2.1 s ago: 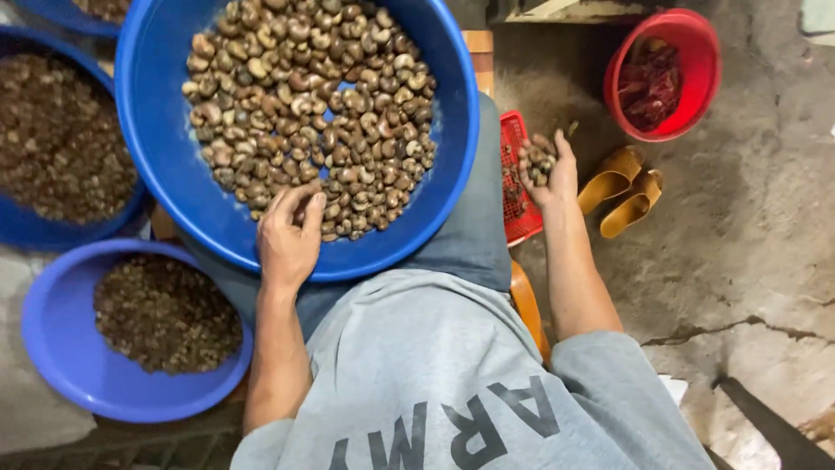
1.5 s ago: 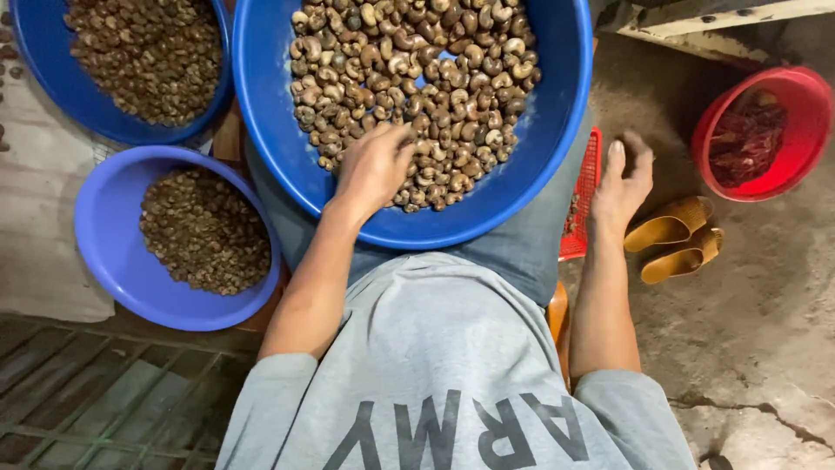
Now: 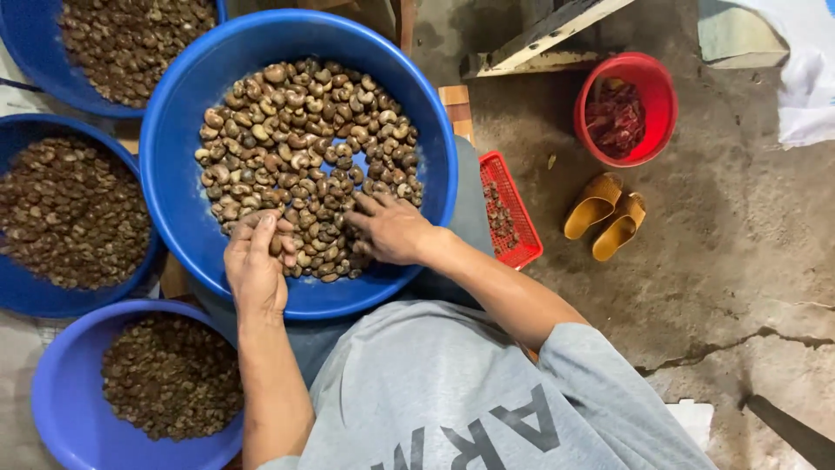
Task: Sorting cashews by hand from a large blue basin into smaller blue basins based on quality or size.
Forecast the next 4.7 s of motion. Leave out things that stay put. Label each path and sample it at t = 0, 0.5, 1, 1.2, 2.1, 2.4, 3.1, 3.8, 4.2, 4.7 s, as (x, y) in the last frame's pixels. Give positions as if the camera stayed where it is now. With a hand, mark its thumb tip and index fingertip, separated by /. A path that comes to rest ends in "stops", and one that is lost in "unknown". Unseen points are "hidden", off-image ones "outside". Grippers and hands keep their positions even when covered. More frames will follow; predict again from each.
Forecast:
left hand: (267, 218)/(272, 215) (276, 219)/(281, 219) (281, 217)/(289, 216) (281, 219)/(287, 219) (288, 219)/(292, 218) (287, 219)/(291, 218) (318, 231)/(304, 214) (321, 243)/(307, 228) stops
right hand: (358, 247)/(347, 211) (384, 194)/(374, 152) (365, 179)/(363, 146) (376, 203)/(369, 164) (384, 242)/(384, 223) (385, 243)/(385, 223) (383, 243)/(385, 224) (385, 243)/(386, 224) (383, 240)/(385, 222) (553, 467)/(499, 464)

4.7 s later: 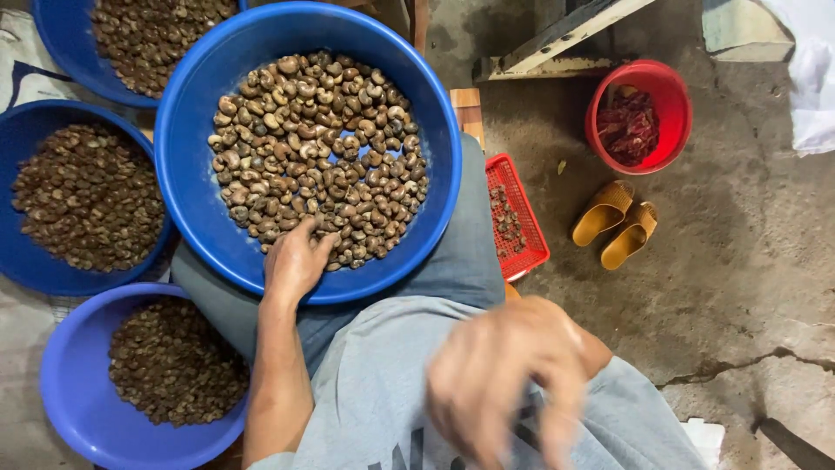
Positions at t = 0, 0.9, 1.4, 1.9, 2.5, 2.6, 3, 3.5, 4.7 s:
handful of cashews: hidden hidden hidden hidden (415, 160) (423, 163) (417, 174) (404, 218) hidden
left hand: (330, 240)/(315, 224) (335, 240)/(320, 232) (319, 232)/(322, 219) (327, 226)/(329, 217) (318, 197)/(312, 192) (319, 194)/(312, 185) (320, 189)/(307, 189) (414, 219)/(411, 205) (332, 238)/(324, 229)
right hand: (545, 452)/(492, 447) (613, 462)/(567, 456) (385, 204)/(376, 169) (386, 155)/(386, 136) (414, 132)/(407, 141) (417, 130)/(413, 146) (405, 153)/(406, 162) (420, 166)/(391, 186) (643, 105)/(635, 86)

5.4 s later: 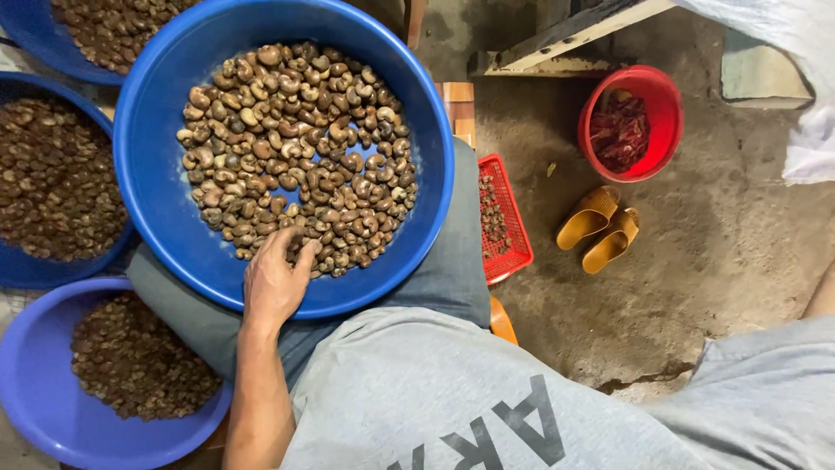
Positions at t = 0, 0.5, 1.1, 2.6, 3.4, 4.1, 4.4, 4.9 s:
handful of cashews: hidden hidden hidden (364, 145) (402, 146) (394, 152) (389, 156) (382, 161)
left hand: (310, 241)/(301, 230) (307, 246)/(295, 226) (313, 244)/(300, 223) (325, 243)/(313, 227) (321, 240)/(312, 223) (319, 240)/(311, 222) (316, 237)/(308, 219) (291, 159)/(309, 134)

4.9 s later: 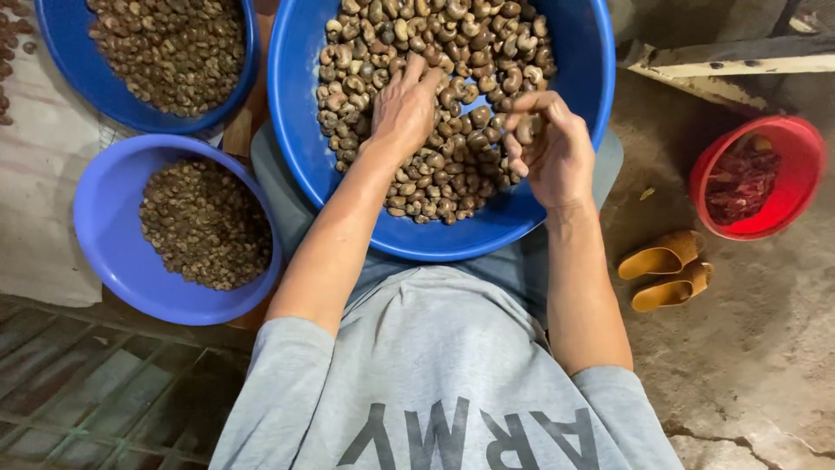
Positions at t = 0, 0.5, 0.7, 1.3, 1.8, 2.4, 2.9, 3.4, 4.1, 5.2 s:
handful of cashews: (528, 132) hidden hidden hidden hidden (518, 140) hidden hidden (506, 155) (601, 222)
left hand: (413, 95)/(441, 75) (401, 129)/(409, 111) (401, 124)/(408, 103) (402, 121)/(412, 114) (409, 117)/(414, 102) (421, 122)/(416, 103) (426, 153)/(432, 132) (430, 159)/(428, 143) (429, 154)/(427, 148) (397, 185)/(408, 158)
right hand: (557, 106)/(524, 103) (448, 99)/(466, 77) (451, 102)/(465, 89) (468, 89)/(471, 81) (463, 79)/(475, 69) (528, 90)/(522, 116) (484, 118)/(485, 99) (464, 122)/(475, 106) (526, 112)/(502, 121) (615, 201)/(607, 208)

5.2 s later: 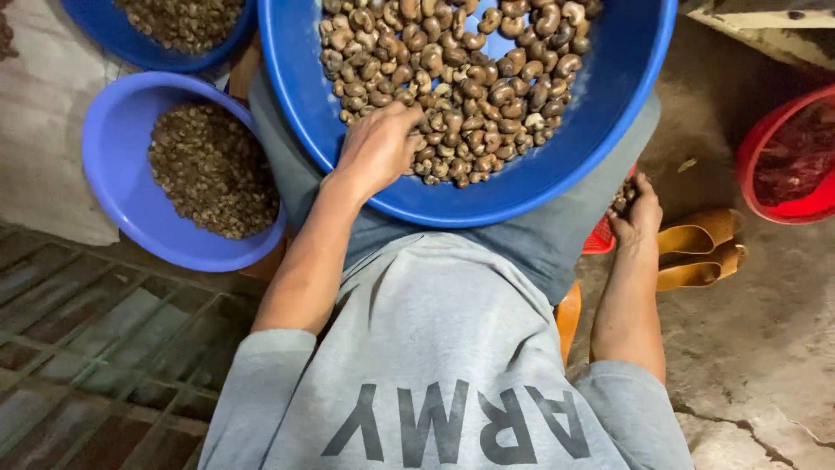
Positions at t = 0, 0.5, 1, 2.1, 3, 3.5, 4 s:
handful of cashews: hidden hidden (398, 101) (403, 123) (407, 128) (410, 132) hidden
left hand: (409, 144)/(423, 115) (414, 122)/(437, 111) (416, 126)/(422, 93) (420, 121)/(422, 130) (432, 163)/(422, 166) (420, 116)/(450, 105) (452, 168)/(431, 166)
right hand: (643, 173)/(634, 181) (688, 159)/(689, 154) (491, 458)/(456, 437) (453, 178)/(464, 157) (452, 184)/(472, 174) (586, 69)/(560, 76) (503, 107)/(506, 113)

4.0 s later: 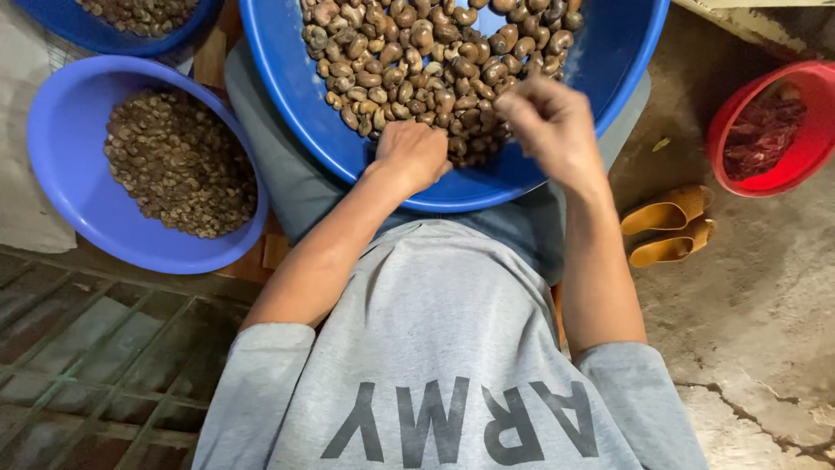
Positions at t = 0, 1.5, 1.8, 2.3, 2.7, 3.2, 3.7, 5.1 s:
handful of cashews: hidden (429, 107) (370, 95) (386, 112) (452, 148) (676, 187) (590, 198) hidden
left hand: (442, 165)/(421, 162) (449, 100)/(448, 101) (365, 58)/(393, 54) (390, 81)/(398, 84) (511, 148)/(510, 135) (485, 135)/(486, 123) (396, 134)/(394, 116) (442, 132)/(440, 130)
right hand: (500, 105)/(503, 111) (526, 77)/(517, 92) (451, 109)/(453, 108) (423, 111)/(437, 101) (481, 114)/(434, 117) (724, 159)/(677, 164) (624, 194)/(610, 193) (507, 139)/(508, 124)

